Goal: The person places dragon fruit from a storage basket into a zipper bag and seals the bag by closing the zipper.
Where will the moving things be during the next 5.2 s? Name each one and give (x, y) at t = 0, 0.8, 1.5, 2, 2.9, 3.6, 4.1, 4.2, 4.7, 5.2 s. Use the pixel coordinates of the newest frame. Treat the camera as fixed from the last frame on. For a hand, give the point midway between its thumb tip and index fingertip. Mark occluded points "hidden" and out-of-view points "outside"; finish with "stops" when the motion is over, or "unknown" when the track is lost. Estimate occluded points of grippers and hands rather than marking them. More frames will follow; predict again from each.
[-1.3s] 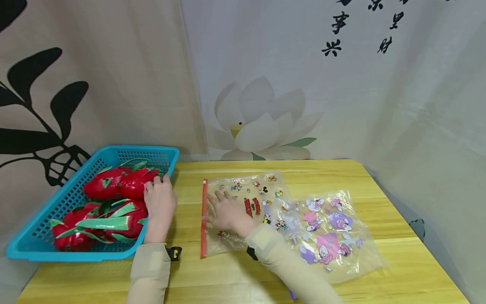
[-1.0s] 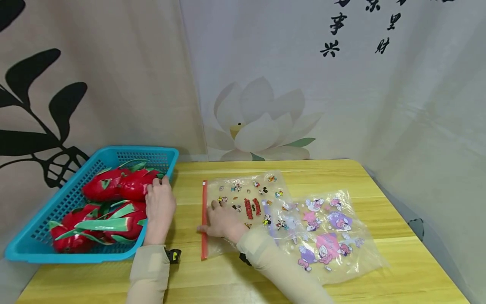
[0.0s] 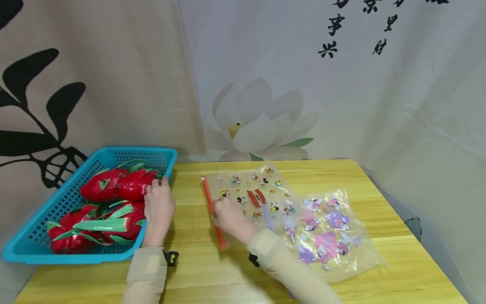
clear printed bag with red zipper: (251, 201) (255, 190) (247, 192) (244, 183) stops
left hand: (161, 181) (183, 180) (217, 189) (220, 192) (232, 210) (229, 207) (226, 208) (226, 208) (214, 201) (167, 170)
right hand: (211, 214) (232, 193) (246, 190) (252, 184) (266, 158) (263, 157) (257, 161) stops

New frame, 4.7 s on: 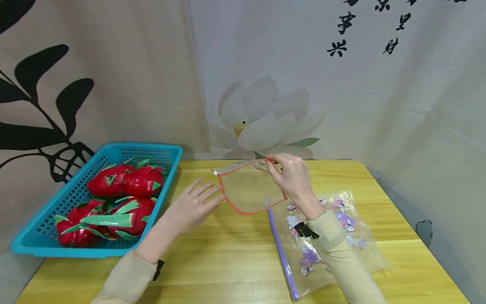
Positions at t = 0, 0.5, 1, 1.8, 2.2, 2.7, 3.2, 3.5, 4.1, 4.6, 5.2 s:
red dragon fruit: (144, 181) (144, 181) (144, 181) (149, 181) (148, 181) (149, 181) (144, 172) (142, 169) (157, 176) (177, 192) (211, 201)
left hand: (218, 200) (172, 168) (155, 176) (154, 183) (152, 184) (152, 182) (145, 174) (145, 171) (156, 179) (177, 198) (212, 211)

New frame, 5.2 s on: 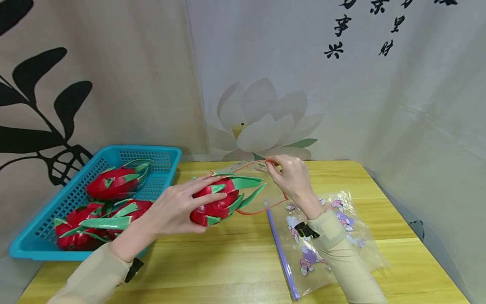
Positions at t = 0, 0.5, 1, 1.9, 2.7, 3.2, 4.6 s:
red dragon fruit: (213, 200) (226, 199) (227, 198) (236, 197) (243, 199) (245, 198) (248, 196)
left hand: (213, 211) (225, 210) (227, 208) (237, 209) (243, 215) (244, 212) (247, 208)
right hand: (262, 162) (263, 163) (263, 166) (258, 167) (256, 167) stops

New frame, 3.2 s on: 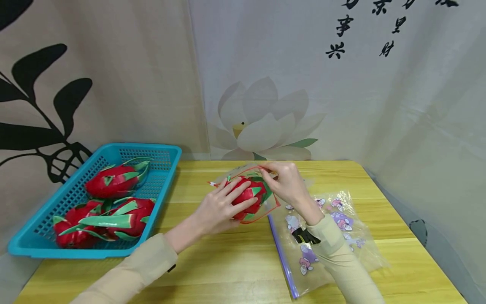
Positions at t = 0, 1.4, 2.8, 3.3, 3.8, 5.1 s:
left hand: (245, 211) (248, 207) (247, 188) (244, 180) (241, 180) (239, 192)
right hand: (255, 169) (255, 168) (254, 171) (254, 173) (254, 177) (255, 190)

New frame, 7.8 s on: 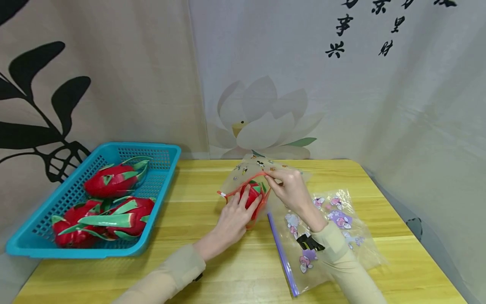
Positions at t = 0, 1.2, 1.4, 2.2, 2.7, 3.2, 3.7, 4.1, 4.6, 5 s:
clear printed bag with red zipper: (254, 180) (245, 178) stops
red dragon fruit: (250, 196) (242, 195) (243, 195) (241, 190) (240, 188) (239, 186) (240, 185) (242, 183) stops
left hand: (248, 207) (245, 198) (244, 200) (244, 197) (244, 191) (244, 187) (241, 195) stops
right hand: (259, 174) (259, 169) (258, 166) (257, 165) (261, 161) (257, 161) (258, 160) (260, 160) stops

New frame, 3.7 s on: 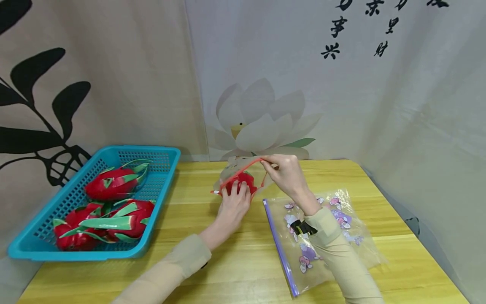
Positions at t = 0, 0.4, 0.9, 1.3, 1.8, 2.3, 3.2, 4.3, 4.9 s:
red dragon fruit: (239, 186) (241, 184) (241, 181) (243, 181) (247, 181) stops
left hand: (240, 196) (241, 196) (243, 194) (239, 194) (238, 192) (242, 198) (245, 195) (181, 174) (118, 174)

